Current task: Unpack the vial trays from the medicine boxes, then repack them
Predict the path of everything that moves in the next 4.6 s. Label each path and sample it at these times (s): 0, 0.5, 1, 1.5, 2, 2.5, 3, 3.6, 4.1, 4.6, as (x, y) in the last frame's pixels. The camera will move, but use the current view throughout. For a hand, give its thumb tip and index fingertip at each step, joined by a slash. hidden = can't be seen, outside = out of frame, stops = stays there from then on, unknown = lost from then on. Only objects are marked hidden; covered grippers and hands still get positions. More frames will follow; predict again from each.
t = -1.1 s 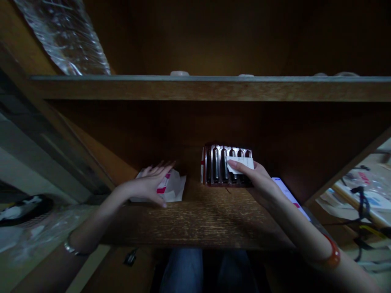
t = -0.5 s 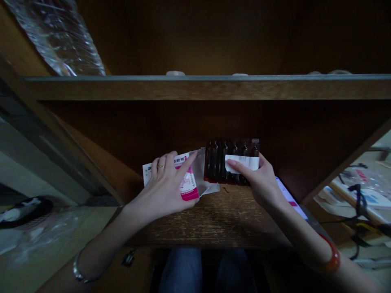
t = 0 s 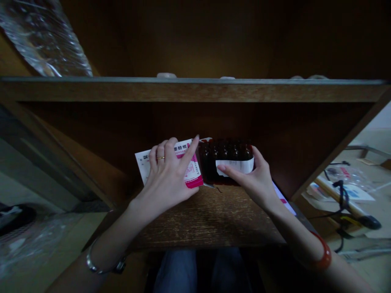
pink and white medicine box: (170, 168) (172, 169) (181, 173) (195, 177) (195, 175) (192, 173) (191, 171) (197, 175) (200, 175) (200, 173)
tray of brown vials with folded leaflet: (226, 161) (227, 160) (224, 165) (223, 168) (223, 165) (215, 161) hidden hidden hidden hidden
left hand: (195, 182)/(196, 139) (196, 184)/(191, 141) (207, 186)/(208, 147) (217, 193)/(221, 154) (216, 190)/(214, 152) (215, 185)/(209, 150) (215, 186)/(194, 137) (217, 191)/(211, 153) (220, 192)/(208, 144) (219, 191)/(217, 150)
right hand: (220, 166)/(235, 148) (221, 164)/(235, 149) (217, 170)/(228, 152) (223, 166)/(220, 151) (217, 167)/(222, 160) (217, 170)/(209, 158) (219, 180)/(217, 147) (228, 162)/(226, 142) (226, 166)/(218, 148) (220, 169)/(217, 149)

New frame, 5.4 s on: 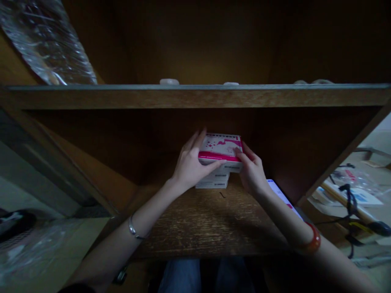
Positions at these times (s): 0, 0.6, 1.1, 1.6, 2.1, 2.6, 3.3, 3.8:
pink and white medicine box: (219, 151) (210, 153) (212, 154) stops
left hand: (224, 163)/(208, 130) (205, 153)/(197, 144) (206, 154)/(200, 146) (193, 176)/(190, 178) (217, 223)/(212, 232) (219, 238)/(213, 244) (221, 238)/(217, 243) (221, 228)/(221, 235)
right hand: (233, 149)/(231, 140) (226, 147)/(223, 143) (226, 149)/(223, 144) (227, 187)/(228, 177) (220, 232)/(220, 238) (220, 239)/(219, 239) (220, 242)/(218, 238) (219, 230)/(218, 232)

